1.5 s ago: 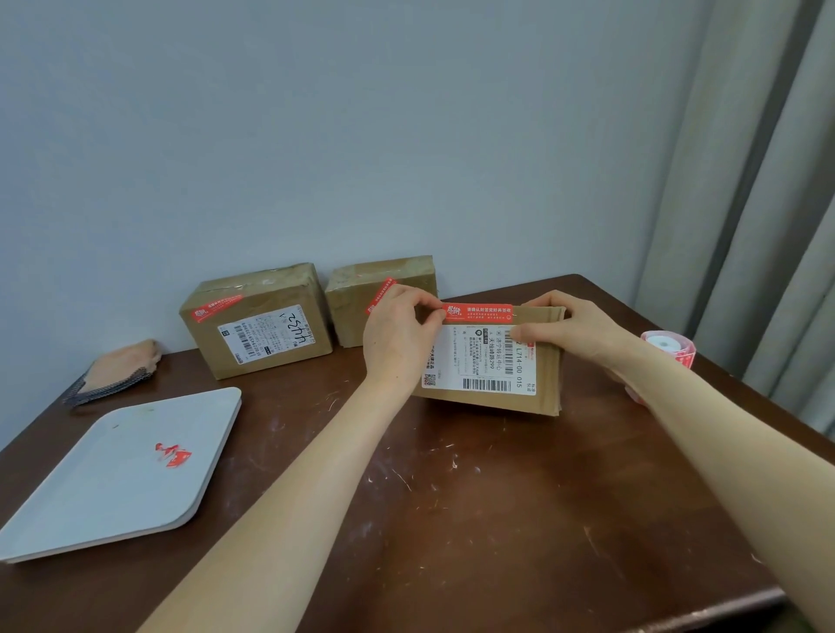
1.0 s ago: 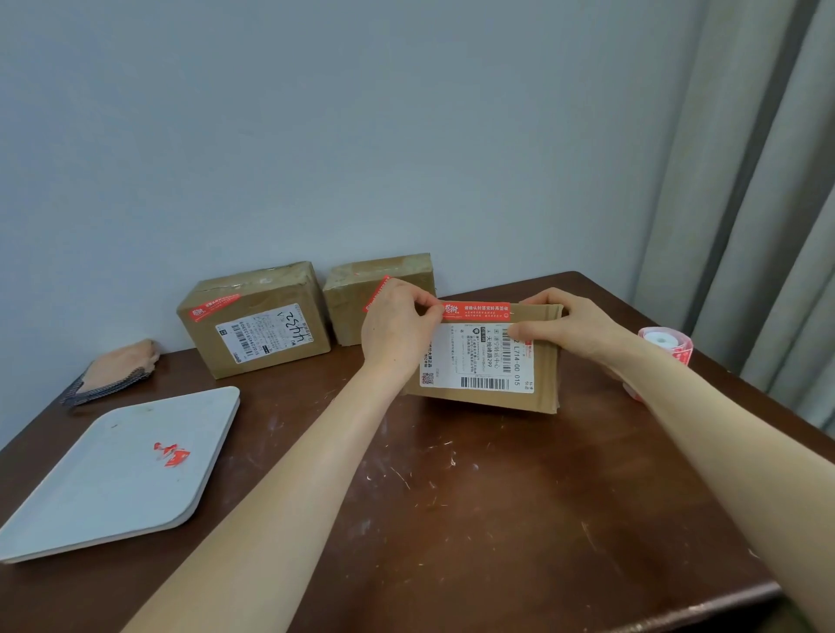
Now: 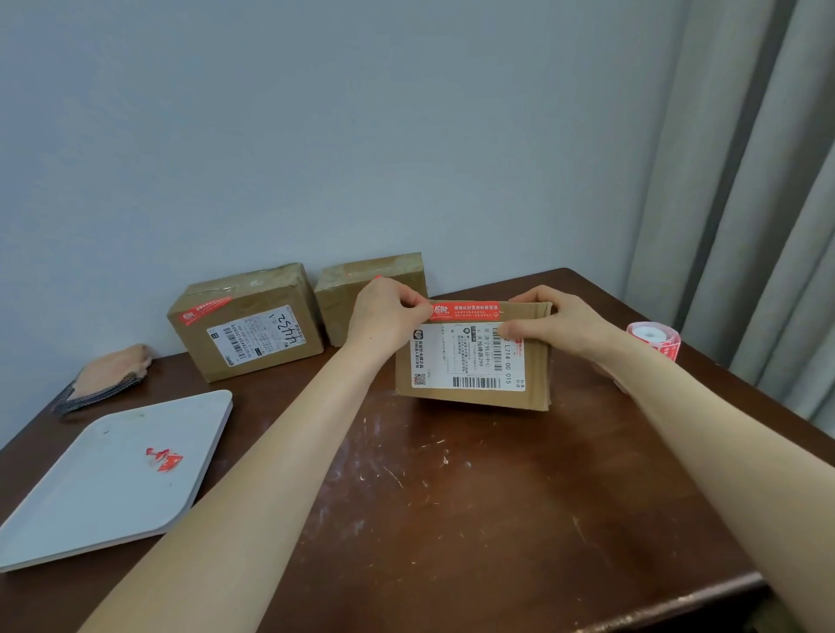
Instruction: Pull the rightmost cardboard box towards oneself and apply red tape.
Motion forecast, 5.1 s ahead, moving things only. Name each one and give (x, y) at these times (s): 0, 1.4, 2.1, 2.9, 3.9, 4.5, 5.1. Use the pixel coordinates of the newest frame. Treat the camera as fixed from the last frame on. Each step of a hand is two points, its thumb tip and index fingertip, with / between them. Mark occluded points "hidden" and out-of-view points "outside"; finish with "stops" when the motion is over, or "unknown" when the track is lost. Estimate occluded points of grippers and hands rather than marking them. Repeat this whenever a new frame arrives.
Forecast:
cardboard box with white shipping label: (472, 355) (474, 356) (475, 356) (476, 359) (491, 364) stops
red printed tape strip: (465, 311) (465, 314) (465, 316) (461, 320) (479, 302) (488, 301) (472, 299)
left hand: (426, 299)/(431, 316) (434, 307)/(433, 317) (436, 311)/(433, 318) (431, 312)/(430, 319) (452, 291)/(445, 306) (447, 302)/(445, 310) (440, 292)/(440, 302)
right hand: (496, 330)/(506, 307) (498, 332)/(506, 309) (498, 333)/(505, 310) (502, 336)/(506, 312) (510, 311)/(522, 311) (531, 291)/(530, 311) (481, 296)/(500, 296)

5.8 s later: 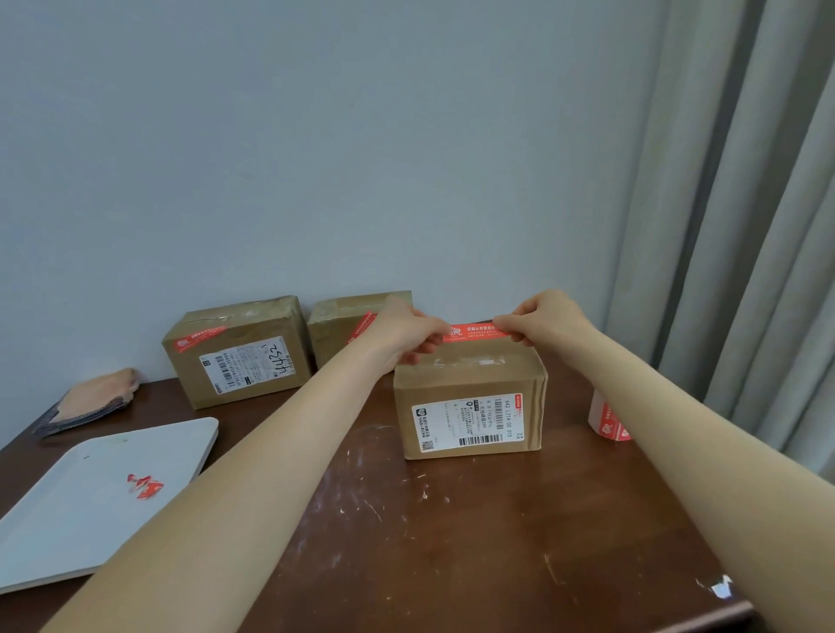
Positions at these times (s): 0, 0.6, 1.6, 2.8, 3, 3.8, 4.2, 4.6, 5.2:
red printed tape strip: (474, 332) (491, 348) (496, 359) stops
left hand: (448, 329)/(443, 336) (466, 345)/(462, 344) (473, 357)/(460, 332) (459, 358)/(466, 358) (497, 371)/(490, 342) (485, 395)/(476, 353) (492, 393)/(477, 341) (489, 393)/(471, 345) (489, 398)/(468, 347)
right hand: (494, 321)/(506, 337) (515, 341)/(528, 342) (520, 352)/(528, 353) (531, 347)/(536, 364) (504, 336)/(533, 361) (512, 355)/(532, 353) (517, 348)/(527, 359) (533, 341)/(511, 322) (506, 400)/(515, 343)

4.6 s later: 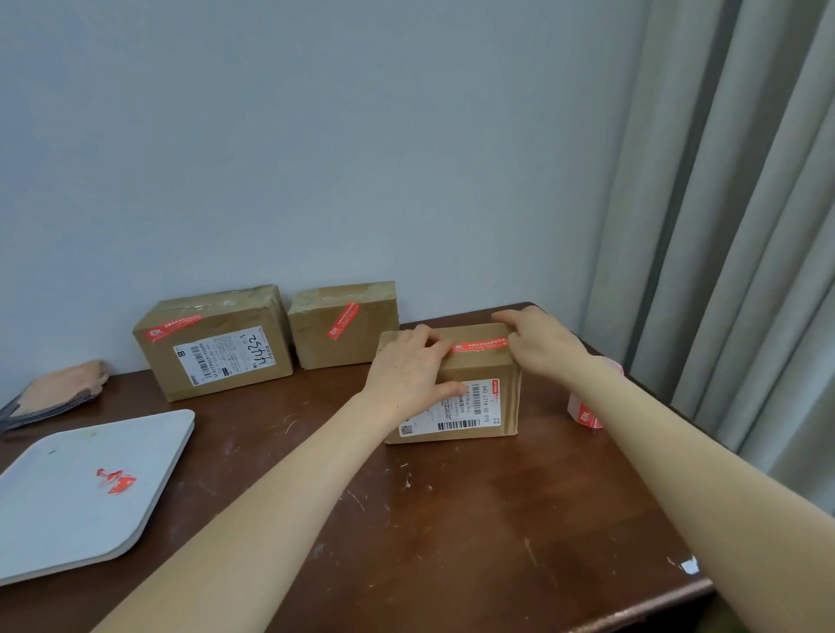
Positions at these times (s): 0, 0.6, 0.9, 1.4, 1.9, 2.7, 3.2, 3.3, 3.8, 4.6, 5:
cardboard box with white shipping label: (450, 385) (449, 385) (448, 383) (449, 379) (449, 377) (448, 375) (449, 371) (449, 372) (449, 372) (450, 373) (487, 304)
red printed tape strip: (480, 346) (479, 347) (479, 346) (479, 341) (478, 340) (478, 338) (480, 335) (478, 336) (477, 335) (476, 333) (512, 274)
left hand: (472, 382)/(455, 334) (472, 387)/(451, 337) (473, 389)/(452, 335) (460, 376)/(453, 335) (460, 375)/(453, 337) (470, 377)/(451, 331) (460, 369)/(454, 327) (458, 369)/(457, 327) (457, 366)/(451, 325) (400, 327)/(378, 334) (457, 280)/(441, 287)
right hand: (516, 331)/(494, 312) (489, 389)/(498, 333) (489, 385)/(498, 330) (495, 370)/(500, 320) (497, 365)/(503, 332) (483, 373)/(498, 324) (494, 361)/(504, 314) (497, 359)/(503, 318) (502, 356)/(505, 320) (499, 319)/(512, 336) (538, 279)/(529, 287)

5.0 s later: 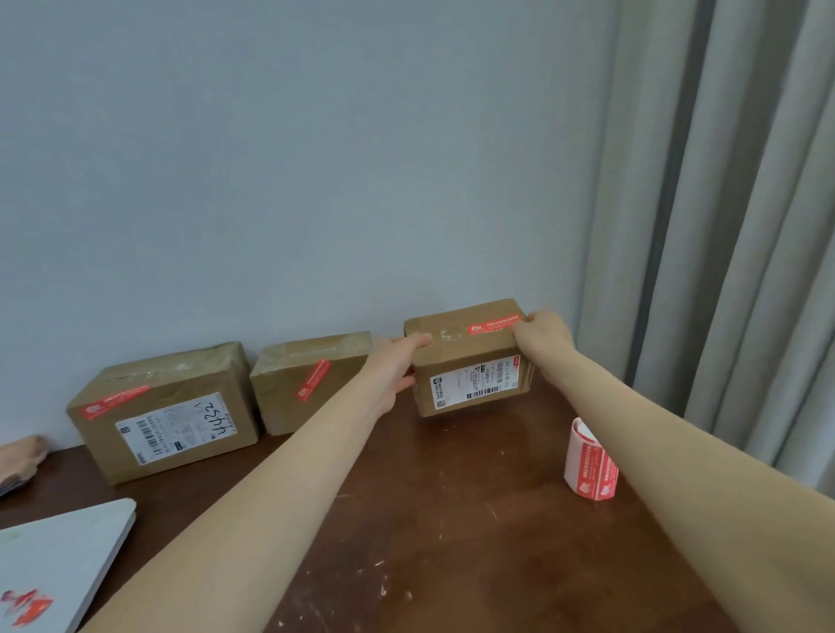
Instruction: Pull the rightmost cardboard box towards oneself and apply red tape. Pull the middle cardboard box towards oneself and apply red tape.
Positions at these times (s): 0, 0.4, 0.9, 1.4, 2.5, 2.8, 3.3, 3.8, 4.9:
plain cardboard box with clear tape: (312, 381) (312, 381) (312, 381) (319, 382) (414, 442) (424, 454) stops
red printed tape strip: (313, 380) (313, 380) (313, 380) (313, 380) (408, 445) (417, 456) stops
left hand: (434, 336)/(418, 341) (439, 327)/(426, 336) (415, 332)/(399, 334) (275, 353)/(249, 348) (348, 418)/(329, 406) (355, 432)/(344, 414) (411, 447)/(416, 424) (413, 442)/(424, 429) (376, 437)/(383, 417)
right hand: (523, 329)/(513, 338) (505, 329)/(488, 323) (464, 325)/(480, 298) (339, 365)/(363, 335) (444, 448)/(475, 405) (446, 468)/(480, 406) (445, 477)/(442, 397) (443, 478)/(440, 398) (434, 435)/(439, 428)

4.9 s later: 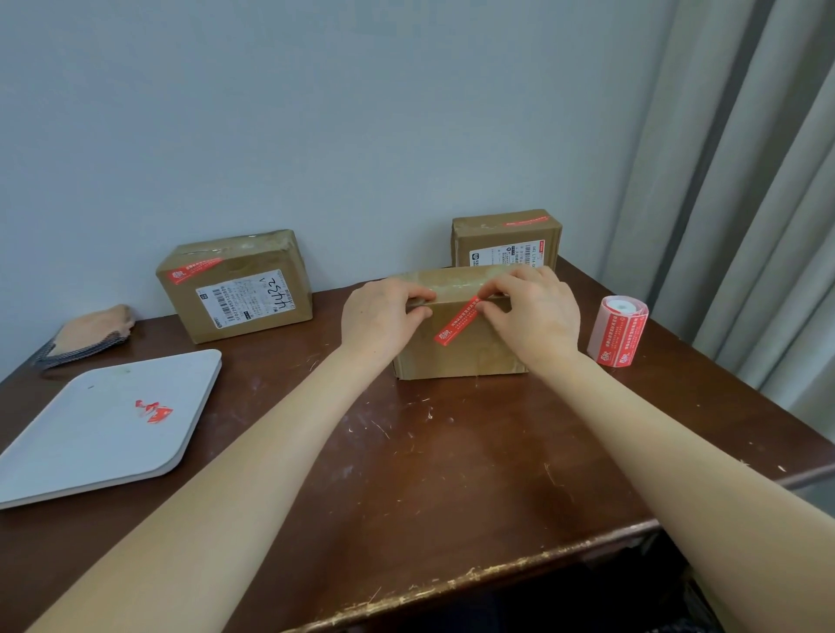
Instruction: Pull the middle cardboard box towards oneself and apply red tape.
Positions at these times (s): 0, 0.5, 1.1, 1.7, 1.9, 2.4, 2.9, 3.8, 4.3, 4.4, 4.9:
red printed tape strip: (459, 320) (457, 322) (458, 324) (459, 324) (458, 324) (459, 326) (459, 328) (458, 327) (465, 287) (462, 274) (465, 242)
left hand: (427, 298)/(432, 284) (428, 301)/(432, 287) (427, 300)/(432, 286) (445, 330)/(432, 295) (448, 337)/(428, 298) (445, 338)/(426, 296) (446, 338)/(427, 296) (446, 336)/(427, 293) (445, 333)/(423, 259) (449, 310)/(419, 249) (435, 242)/(438, 239)
right hand: (479, 297)/(483, 294) (480, 299)/(487, 297) (484, 303)/(493, 304) (484, 308)/(491, 306) (481, 307)/(489, 305) (483, 311)/(490, 313) (483, 313)/(489, 316) (483, 310)/(488, 312) (488, 266)/(493, 273) (492, 251)/(494, 260) (495, 228)/(502, 242)

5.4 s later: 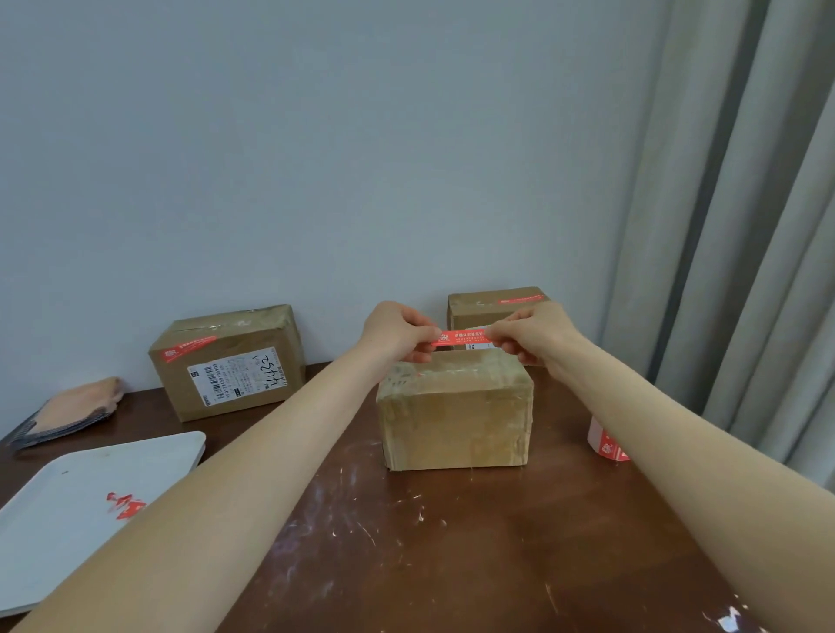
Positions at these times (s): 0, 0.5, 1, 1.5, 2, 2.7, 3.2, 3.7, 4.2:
red printed tape strip: (463, 338) (457, 354) (471, 366) (472, 368) (455, 361) (455, 369) (442, 368) (453, 370) (457, 373)
left hand: (438, 333)/(438, 333) (435, 348)/(435, 349) (454, 361)/(447, 354) (451, 367)/(449, 358) (437, 352)/(426, 340) (437, 362)/(423, 342) (463, 401)/(453, 358) (456, 408)/(445, 352) (449, 413)/(430, 366)
right hand: (486, 334)/(491, 338) (482, 351)/(506, 346) (493, 362)/(509, 356) (497, 364)/(511, 355) (479, 358)/(502, 350) (482, 366)/(498, 364) (459, 408)/(450, 362) (455, 410)/(459, 353) (462, 415)/(485, 370)

